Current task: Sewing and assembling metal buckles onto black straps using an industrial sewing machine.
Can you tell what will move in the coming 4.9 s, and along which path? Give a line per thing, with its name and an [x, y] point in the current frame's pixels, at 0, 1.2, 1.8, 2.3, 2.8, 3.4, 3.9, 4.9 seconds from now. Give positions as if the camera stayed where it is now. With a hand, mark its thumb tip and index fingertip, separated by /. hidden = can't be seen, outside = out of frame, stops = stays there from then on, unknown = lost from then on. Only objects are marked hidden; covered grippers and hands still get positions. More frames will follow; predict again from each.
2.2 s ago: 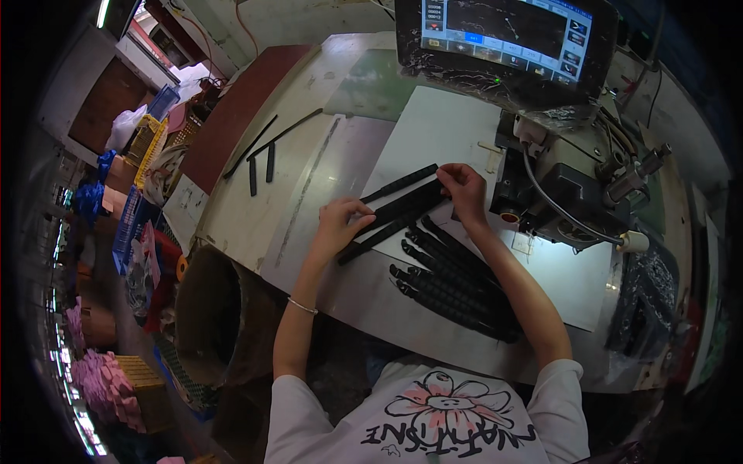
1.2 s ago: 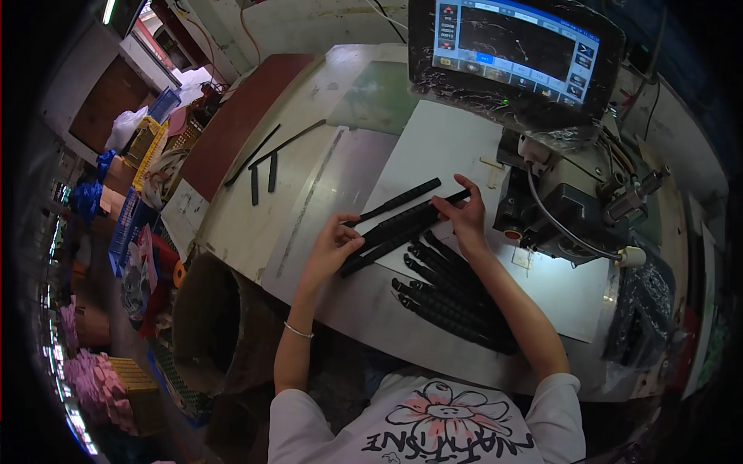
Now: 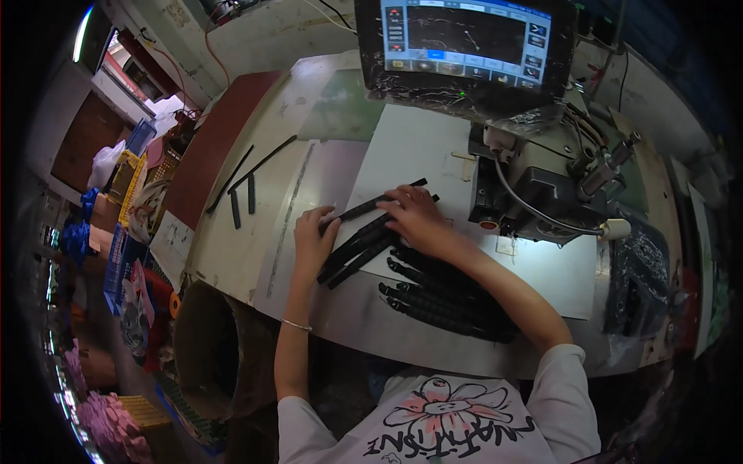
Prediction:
black strap: [369, 205] hidden [384, 200] stops
bundle of black straps: [367, 242] hidden [391, 219] [378, 227] stops
black strap: hidden hidden hidden [424, 224] [448, 243] [447, 238] [447, 238] [436, 247]
black strap with buckles: [452, 267] [452, 267] [452, 267] [452, 267] [452, 267] [456, 273] [449, 271] [469, 272]
left hand: [341, 221]/[334, 208] outside [396, 214]/[389, 205] [409, 230]/[415, 215] [428, 248]/[436, 234] [518, 274]/[512, 273] [503, 279]/[497, 281] [464, 250]/[457, 243]
right hand: [392, 225]/[385, 206] [633, 284]/[630, 287] [576, 235]/[578, 236] [582, 229]/[582, 225] [556, 240]/[560, 234] [535, 261]/[527, 258] [517, 272]/[508, 270] [515, 267]/[518, 269]

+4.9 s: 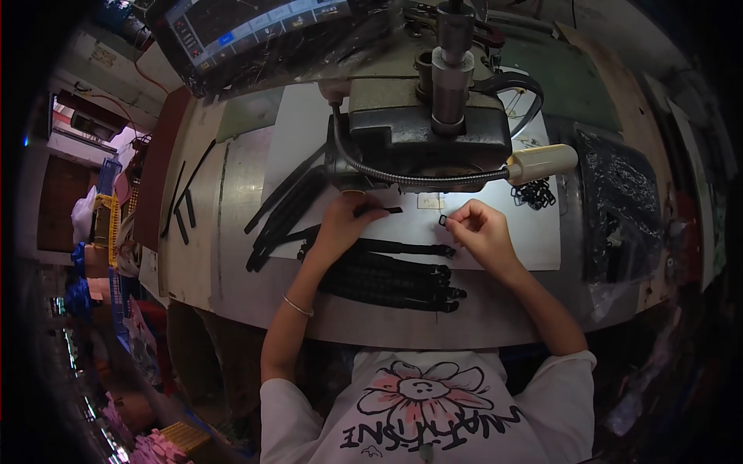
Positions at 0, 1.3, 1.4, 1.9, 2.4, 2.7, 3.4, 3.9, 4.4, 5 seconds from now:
black strap: [339, 224] [373, 224] [373, 224] [372, 225] [371, 220] [381, 211] [377, 198] stops
small metal buckle: [443, 219] [446, 214] [446, 213] [441, 211] [443, 221] [446, 198] [445, 194] [444, 194] hidden hidden
left hand: [385, 215]/[379, 208] [435, 217]/[431, 213] [437, 219]/[434, 215] [434, 221]/[428, 215] [432, 226]/[429, 216] [422, 211]/[426, 194] [413, 201]/[420, 189] [415, 204]/[429, 192] [412, 209]/[430, 196] [402, 219]/[436, 200]
right hand: [448, 223]/[452, 224] [448, 223]/[455, 222] [447, 223]/[454, 222] [450, 217]/[454, 214] [446, 222]/[445, 217] [445, 198]/[447, 196] [444, 190]/[448, 181] [445, 190]/[457, 190] [451, 198]/[448, 188] [452, 197]/[452, 188]

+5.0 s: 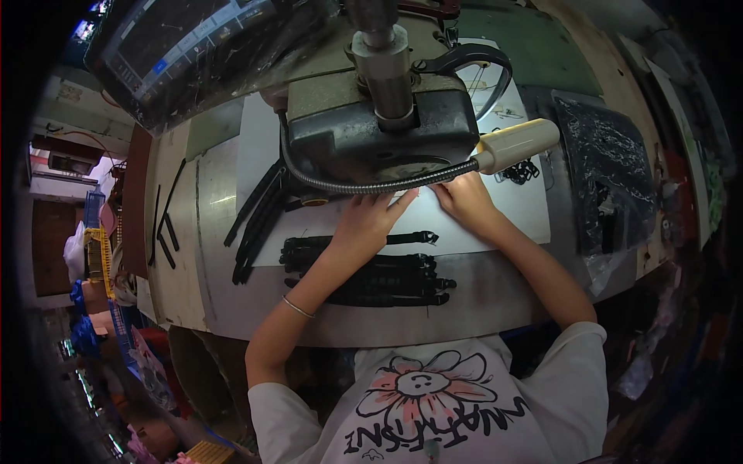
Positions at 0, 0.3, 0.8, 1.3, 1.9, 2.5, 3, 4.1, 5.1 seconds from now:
black strap: [351, 195] [350, 196] [351, 195] [356, 190] [355, 248] [369, 218] [369, 221] [362, 219] [361, 223]
small metal buckle: hidden hidden hidden [426, 181] [364, 201] [302, 222] [295, 227] stops
small metal buckle: hidden hidden hidden hidden hidden hidden [479, 173] [455, 211] [449, 212]
left hand: [381, 213]/[413, 189] [383, 214]/[412, 191] [379, 221]/[409, 201] [398, 227]/[415, 215] [369, 279]/[381, 282] [304, 223]/[301, 218] [401, 231]/[397, 219] [427, 222]/[419, 209] [429, 219]/[423, 214]
right hand: [430, 183]/[429, 174] [430, 188]/[431, 181] [428, 183]/[428, 175] [431, 190]/[433, 178] [306, 200]/[321, 200] [432, 212]/[439, 202] [490, 172]/[492, 175] [459, 215]/[461, 216] [449, 219]/[459, 219]

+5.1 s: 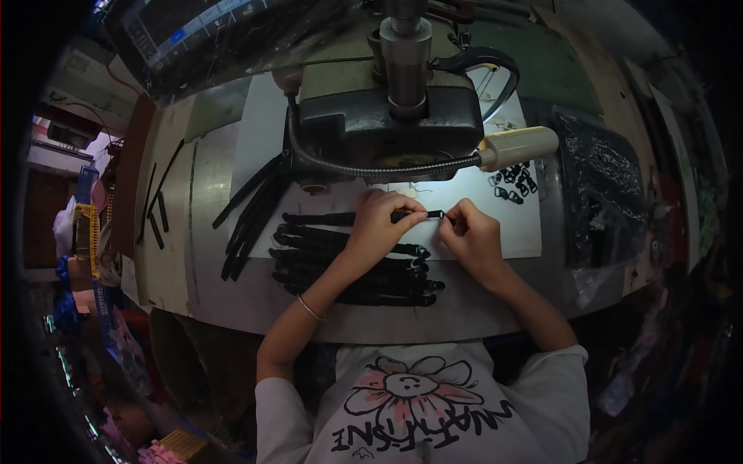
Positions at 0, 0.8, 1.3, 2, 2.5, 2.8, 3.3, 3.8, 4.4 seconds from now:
black strap: [354, 218] [355, 220] [353, 220] [350, 219] [350, 198] stops
small metal buckle: [442, 215] [433, 214] [436, 213] [427, 225] [422, 185] [418, 185] stops
left hand: [423, 219]/[416, 214] [423, 218]/[417, 216] [425, 222]/[416, 220] [416, 227]/[410, 217] [389, 199]/[391, 185] [376, 196]/[395, 180] [379, 194]/[405, 181] [370, 193]/[402, 180] [379, 197]/[401, 184]
right hand: [443, 222]/[452, 222] [432, 222]/[442, 222] [438, 220]/[444, 214] [428, 227]/[426, 221] [420, 182]/[430, 186] [415, 173]/[419, 180] [422, 174]/[432, 173] [418, 178]/[420, 174] [420, 182]/[428, 172]

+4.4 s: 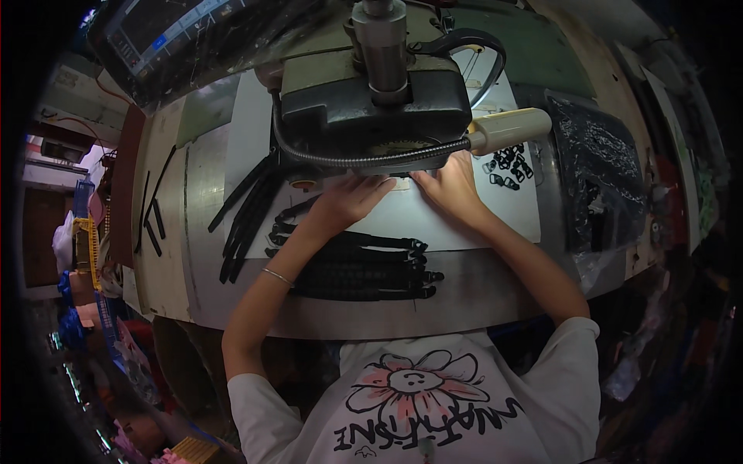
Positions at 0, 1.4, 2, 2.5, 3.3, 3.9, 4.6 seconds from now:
bundle of black straps: [247, 224] [247, 224] [247, 224] [247, 224] [247, 224] [249, 203] [236, 237]
black strap: [341, 194] [334, 181] [337, 181] [360, 204] [336, 221] [339, 237] [320, 229]
small metal buckle: [279, 218] hidden hidden hidden [280, 194] [279, 212] [280, 214]
small metal buckle: [409, 174] hidden [413, 175] [413, 196] [408, 250] [416, 250] [426, 250]
left hand: [374, 191]/[395, 176] [369, 201]/[390, 175] [384, 197]/[391, 176] [393, 208]/[392, 198] [369, 252]/[365, 234] [256, 208]/[249, 194] [270, 209]/[266, 202]
right hand: [415, 173]/[422, 162] [417, 174]/[425, 171] [417, 180]/[420, 170] [411, 190]/[409, 198] [419, 247]/[412, 239] [370, 289]/[351, 258] [489, 178]/[497, 176]

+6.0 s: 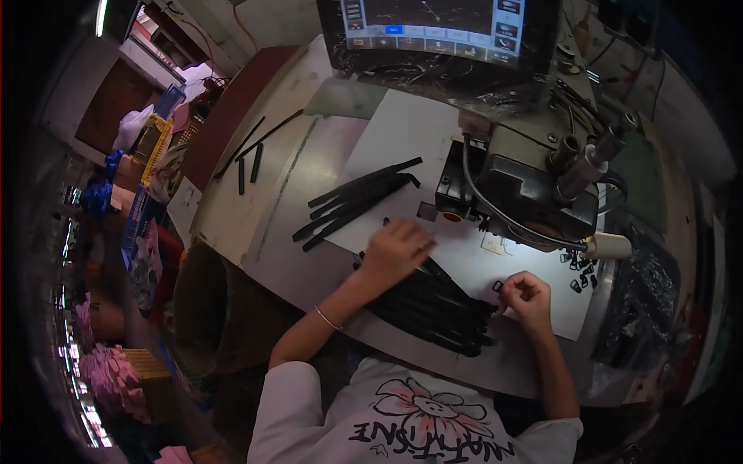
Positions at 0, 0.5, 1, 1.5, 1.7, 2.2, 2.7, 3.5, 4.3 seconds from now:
black strap: hidden [358, 200] [426, 258] [444, 258] [447, 256] [447, 255] [445, 254] [443, 252] [441, 247]
small metal buckle: [498, 285] [506, 278] [480, 287] [498, 284] [510, 277] [517, 269] [512, 270] [507, 270] [500, 275]
left hand: [427, 248]/[425, 242] [386, 190]/[379, 180] [475, 276]/[474, 263] [487, 278]/[489, 270] [489, 275]/[490, 266] [498, 268]/[493, 261] [502, 270]/[497, 267] [498, 273]/[496, 267] [493, 274]/[493, 264]
right hand: [502, 289]/[502, 289] [510, 278]/[511, 281] [490, 292]/[493, 288] [506, 289]/[508, 286] [508, 286]/[510, 283] [517, 276]/[523, 278] [511, 279]/[518, 281] [506, 280]/[512, 278] [504, 282]/[506, 273]

